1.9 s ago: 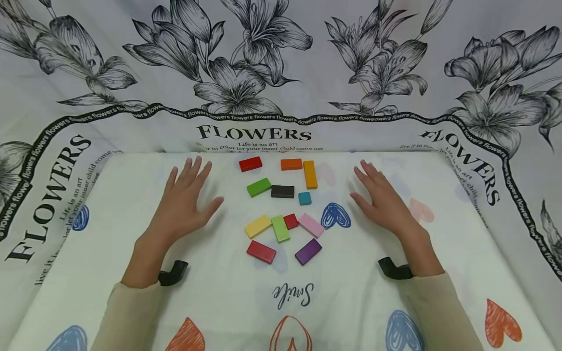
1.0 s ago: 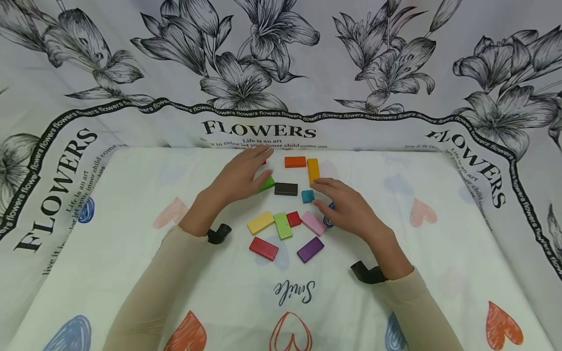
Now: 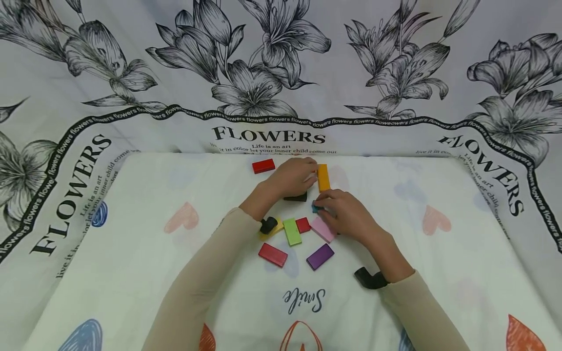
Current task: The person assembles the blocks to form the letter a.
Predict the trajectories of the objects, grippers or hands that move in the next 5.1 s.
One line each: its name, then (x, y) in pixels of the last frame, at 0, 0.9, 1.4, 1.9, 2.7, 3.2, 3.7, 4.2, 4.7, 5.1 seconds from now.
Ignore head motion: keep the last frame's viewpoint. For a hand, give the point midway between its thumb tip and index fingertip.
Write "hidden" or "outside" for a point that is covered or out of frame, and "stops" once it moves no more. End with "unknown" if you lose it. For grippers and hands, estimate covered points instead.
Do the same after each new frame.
small teal cube block: (317, 207) (321, 209) (323, 207) (327, 201) (326, 198) stops
left hand: (313, 174) (317, 186) (318, 186) (319, 185) (321, 183) (321, 183) (319, 184) (319, 183) (320, 185) (318, 178)
right hand: (311, 210) (316, 212) (318, 211) (322, 202) (321, 200) stops

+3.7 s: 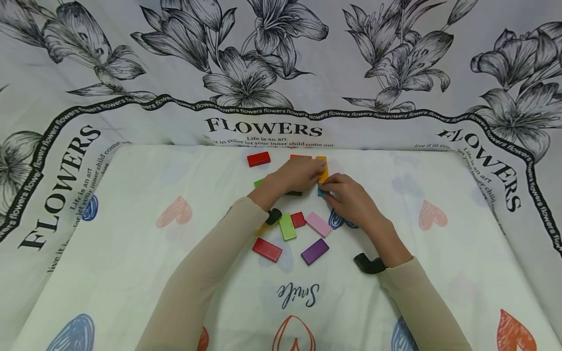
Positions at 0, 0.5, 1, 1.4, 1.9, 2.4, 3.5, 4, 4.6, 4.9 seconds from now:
left hand: (315, 179) (315, 178) (316, 179) (314, 173) (305, 169) (290, 172) (280, 168) (283, 162) (296, 160) (301, 161)

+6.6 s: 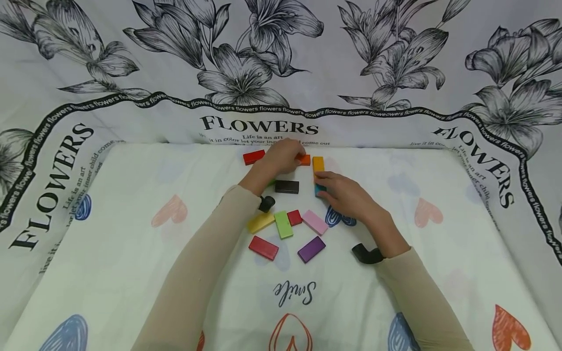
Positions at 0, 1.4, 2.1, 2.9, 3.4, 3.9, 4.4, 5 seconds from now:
red rectangular block: (254, 157) (254, 157) (254, 157) (254, 157) (257, 157) (260, 156) (261, 157) (273, 159)
left hand: (298, 160) (301, 160) (303, 161) (291, 159) (266, 154) (255, 157) (255, 159) (267, 159)

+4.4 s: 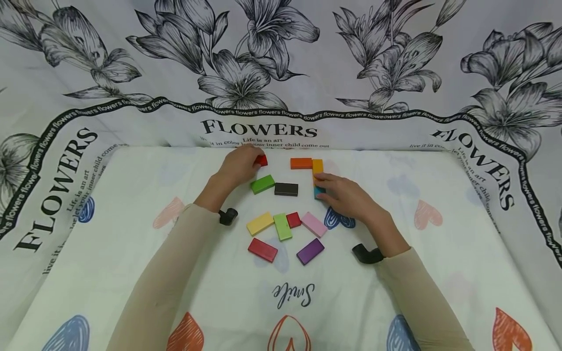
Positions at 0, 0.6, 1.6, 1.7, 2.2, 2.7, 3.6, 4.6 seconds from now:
red rectangular block: (261, 160) (272, 161) (284, 164) stops
left hand: (254, 162) (267, 162) (279, 165) (279, 165) (279, 166) (278, 166) (278, 159) (274, 174)

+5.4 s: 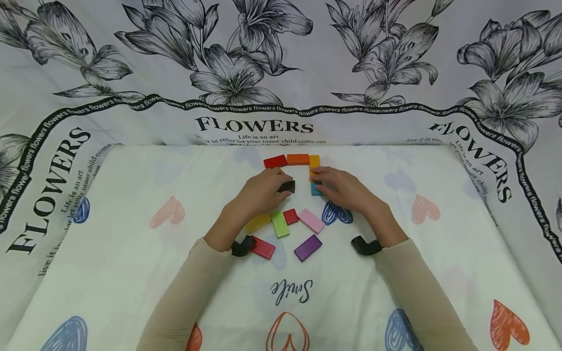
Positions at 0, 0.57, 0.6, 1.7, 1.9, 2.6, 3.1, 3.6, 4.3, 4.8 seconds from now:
black rectangular block: (287, 186) (287, 185) (288, 186) (291, 189) (290, 188) (290, 193) (291, 195) (294, 194) (316, 200) (320, 202)
left hand: (284, 189) (284, 189) (284, 189) (293, 193) (291, 191) (289, 194) (286, 197) (291, 196) (311, 204) (317, 203)

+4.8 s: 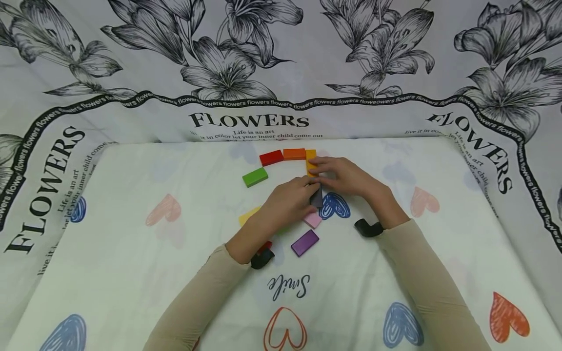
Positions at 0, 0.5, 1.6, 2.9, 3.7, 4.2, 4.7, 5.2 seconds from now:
left hand: (313, 198) (313, 206) (314, 207) (312, 206) (311, 202) (280, 185) (259, 176) (257, 177)

